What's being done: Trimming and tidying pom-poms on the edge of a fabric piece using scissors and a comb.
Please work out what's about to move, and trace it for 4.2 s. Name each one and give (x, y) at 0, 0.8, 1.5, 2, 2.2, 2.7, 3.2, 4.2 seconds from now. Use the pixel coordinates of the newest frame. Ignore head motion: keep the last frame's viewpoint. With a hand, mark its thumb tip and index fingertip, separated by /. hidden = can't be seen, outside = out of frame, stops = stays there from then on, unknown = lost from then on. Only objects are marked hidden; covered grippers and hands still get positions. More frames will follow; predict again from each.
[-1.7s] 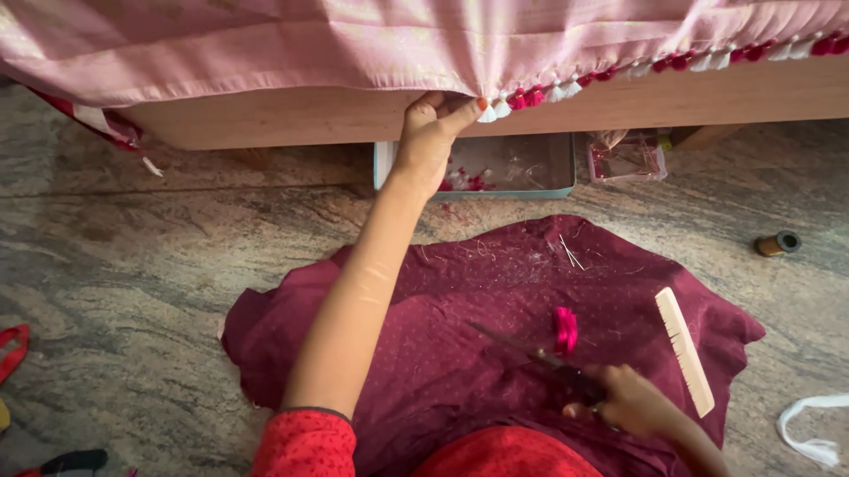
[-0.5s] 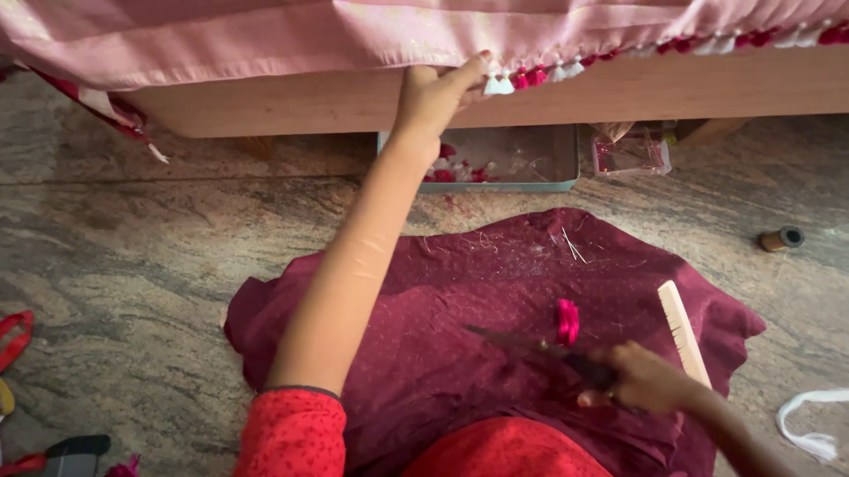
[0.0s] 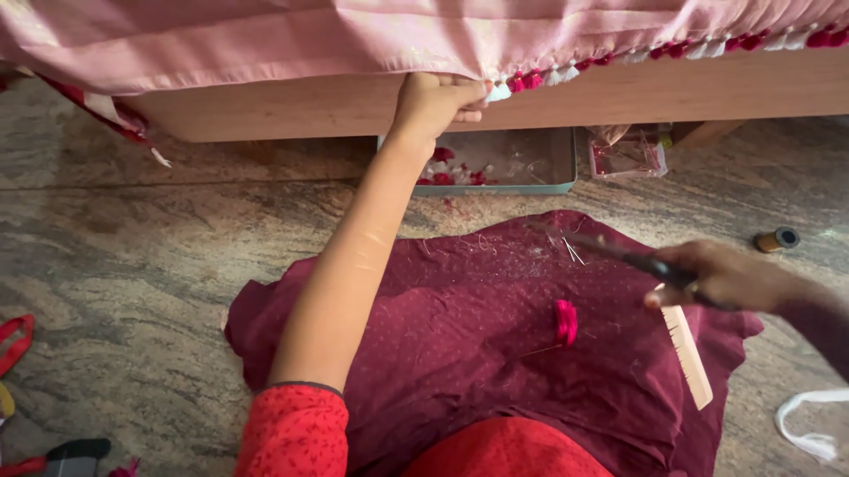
black-handled scissors: (637, 260) (653, 166) (658, 151) (657, 185) (653, 199) (666, 173) (670, 145) (666, 147)
right hand: (652, 302)/(655, 288) (674, 213)/(709, 199) (671, 200)/(703, 188) (676, 231)/(696, 216) (670, 244)/(684, 225) (687, 221)/(717, 202) (699, 201)/(699, 174) (693, 204)/(699, 177)

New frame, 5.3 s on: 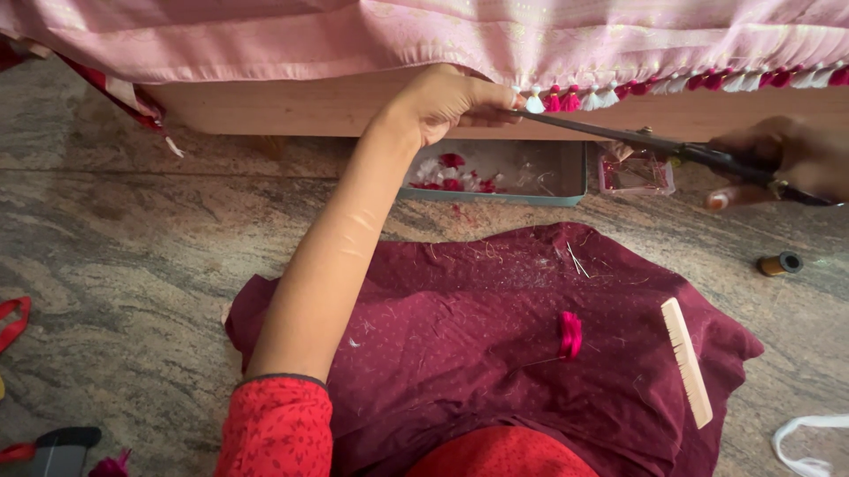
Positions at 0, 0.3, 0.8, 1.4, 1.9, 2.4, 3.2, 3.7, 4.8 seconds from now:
black-handled scissors: (683, 151) (682, 148) (676, 149) (677, 158) (673, 155) (679, 167) (672, 158) (577, 342) (554, 405)
left hand: (513, 99)/(515, 99) (513, 101)/(515, 101) (512, 104)/(512, 103) (516, 101)/(516, 102) (524, 103)/(525, 103) (521, 99)/(526, 100) (523, 95)/(528, 102) (512, 163)/(516, 173) (499, 116)/(507, 122)
right hand: (706, 210)/(731, 188) (710, 205)/(731, 183) (707, 207)/(734, 183) (709, 216)/(713, 189) (698, 211)/(723, 195) (707, 229)/(698, 191) (695, 218)/(714, 203) (607, 386)/(601, 354) (550, 105)/(544, 100)

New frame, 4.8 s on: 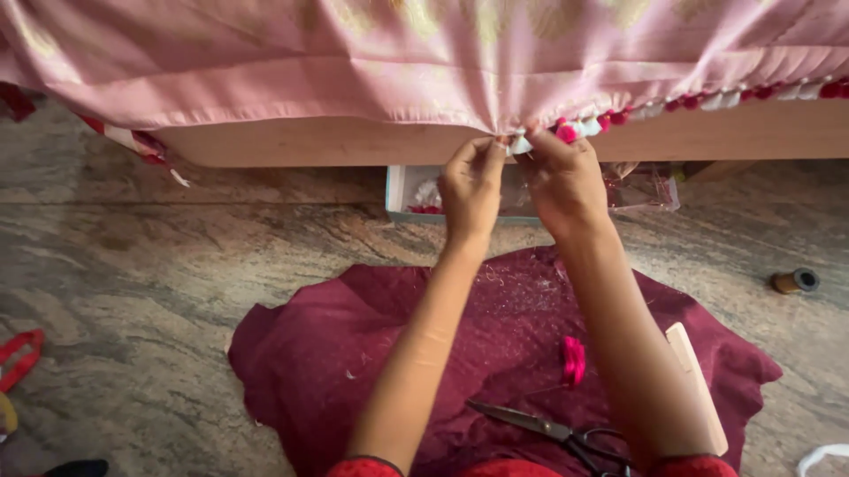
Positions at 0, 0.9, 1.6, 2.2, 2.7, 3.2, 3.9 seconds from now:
pink satin fabric with tassels: (444, 60) (465, 45) (459, 47) stops
left hand: (498, 138)/(506, 142) (506, 125)/(526, 134) (504, 125)/(519, 130) (522, 135)/(527, 135) (522, 145)/(518, 143) (526, 140)/(534, 142) (512, 124)/(525, 120)
right hand: (547, 126)/(542, 121) (537, 157)/(546, 159) (632, 148)/(641, 146) (686, 98)/(657, 103) (751, 82)/(702, 78) (781, 80)/(735, 74) outside

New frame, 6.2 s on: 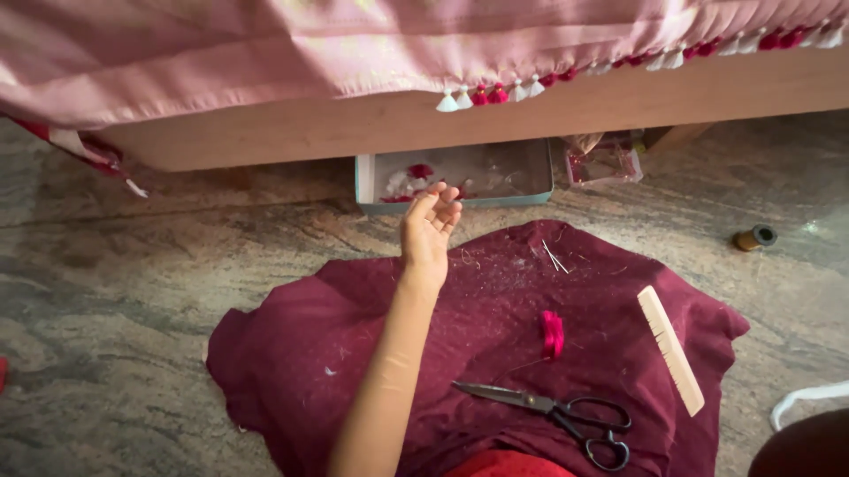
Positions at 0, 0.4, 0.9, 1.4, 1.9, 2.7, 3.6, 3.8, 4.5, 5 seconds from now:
magenta thread bundle with needle: (552, 334) (552, 334) (552, 345) (511, 288) (433, 180) (436, 163) (424, 168) (424, 160) (431, 133) (436, 113)
pink satin fabric with tassels: (418, 42) (418, 42) (395, 35) (398, 28) (400, 31) (394, 25) (397, 25) (397, 24) (397, 25) (390, 10)
left hand: (432, 197)/(441, 188) (417, 132)/(425, 127) (456, 139)/(459, 139) (432, 127)/(441, 128) (439, 132)/(446, 129) (436, 124)/(448, 130) (442, 122)/(450, 125) (442, 120)/(451, 126) (438, 96)/(453, 134) (448, 121)/(438, 120)

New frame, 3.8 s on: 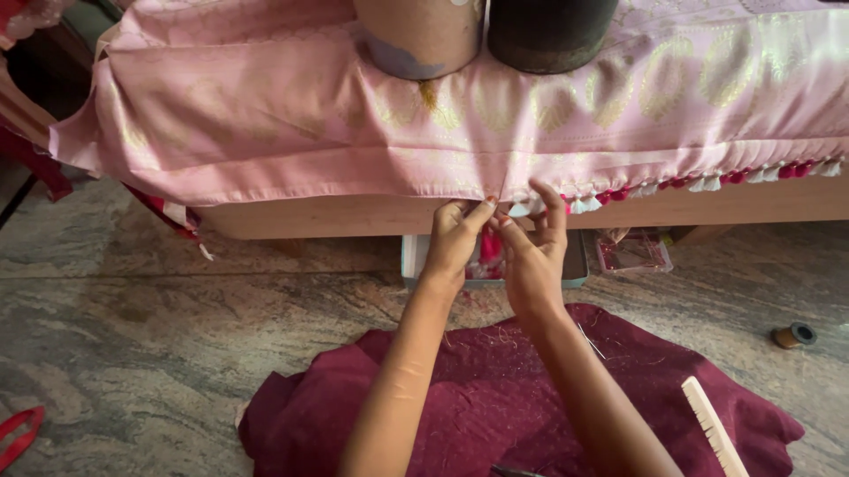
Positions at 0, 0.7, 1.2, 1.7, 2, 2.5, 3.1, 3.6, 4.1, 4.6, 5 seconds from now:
magenta thread bundle with needle: (490, 245) (498, 225) (505, 210) (503, 218) (484, 212) (479, 209) (494, 217) (493, 221) (493, 212) stops
left hand: (491, 200)/(499, 205) (489, 179)/(500, 212) (500, 204)/(489, 201) (501, 197)/(514, 195) (501, 196)/(512, 194) (497, 198)/(508, 196) (486, 204)/(504, 194) (482, 201)/(504, 188) (483, 196)/(506, 189) stops
right hand: (506, 222)/(532, 189) (499, 212)/(506, 204) (533, 200)/(530, 198) (515, 171)/(512, 162) (518, 162)/(517, 157) (517, 167)/(512, 159) (519, 152)/(518, 146) (508, 154)/(506, 150) (512, 144)/(509, 136) stops

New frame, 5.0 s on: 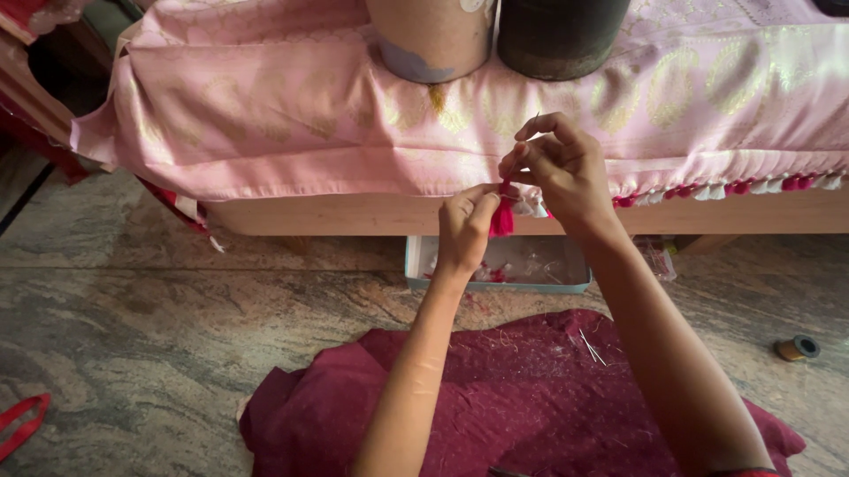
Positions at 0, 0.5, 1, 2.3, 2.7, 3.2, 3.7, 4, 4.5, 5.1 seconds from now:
cream plastic comb: (720, 439) (720, 439) (720, 439) (720, 439) (720, 439) (722, 445) (713, 454) (678, 409) (601, 236) (587, 236)
left hand: (493, 194)/(517, 191) (505, 201)/(517, 196) (505, 210)/(495, 211) (492, 222)/(485, 205) (502, 200)/(508, 210) (500, 201)/(507, 206) (497, 200)/(505, 207) (493, 194)/(501, 203) stops
right hand: (524, 144)/(520, 138) (532, 134)/(530, 125) (549, 207)/(540, 205) (505, 213)/(494, 223) (506, 228)/(495, 230) (702, 438)/(723, 418) (696, 437)/(696, 403) (660, 384)/(663, 379) (545, 233)/(520, 219) (543, 241)/(513, 226)

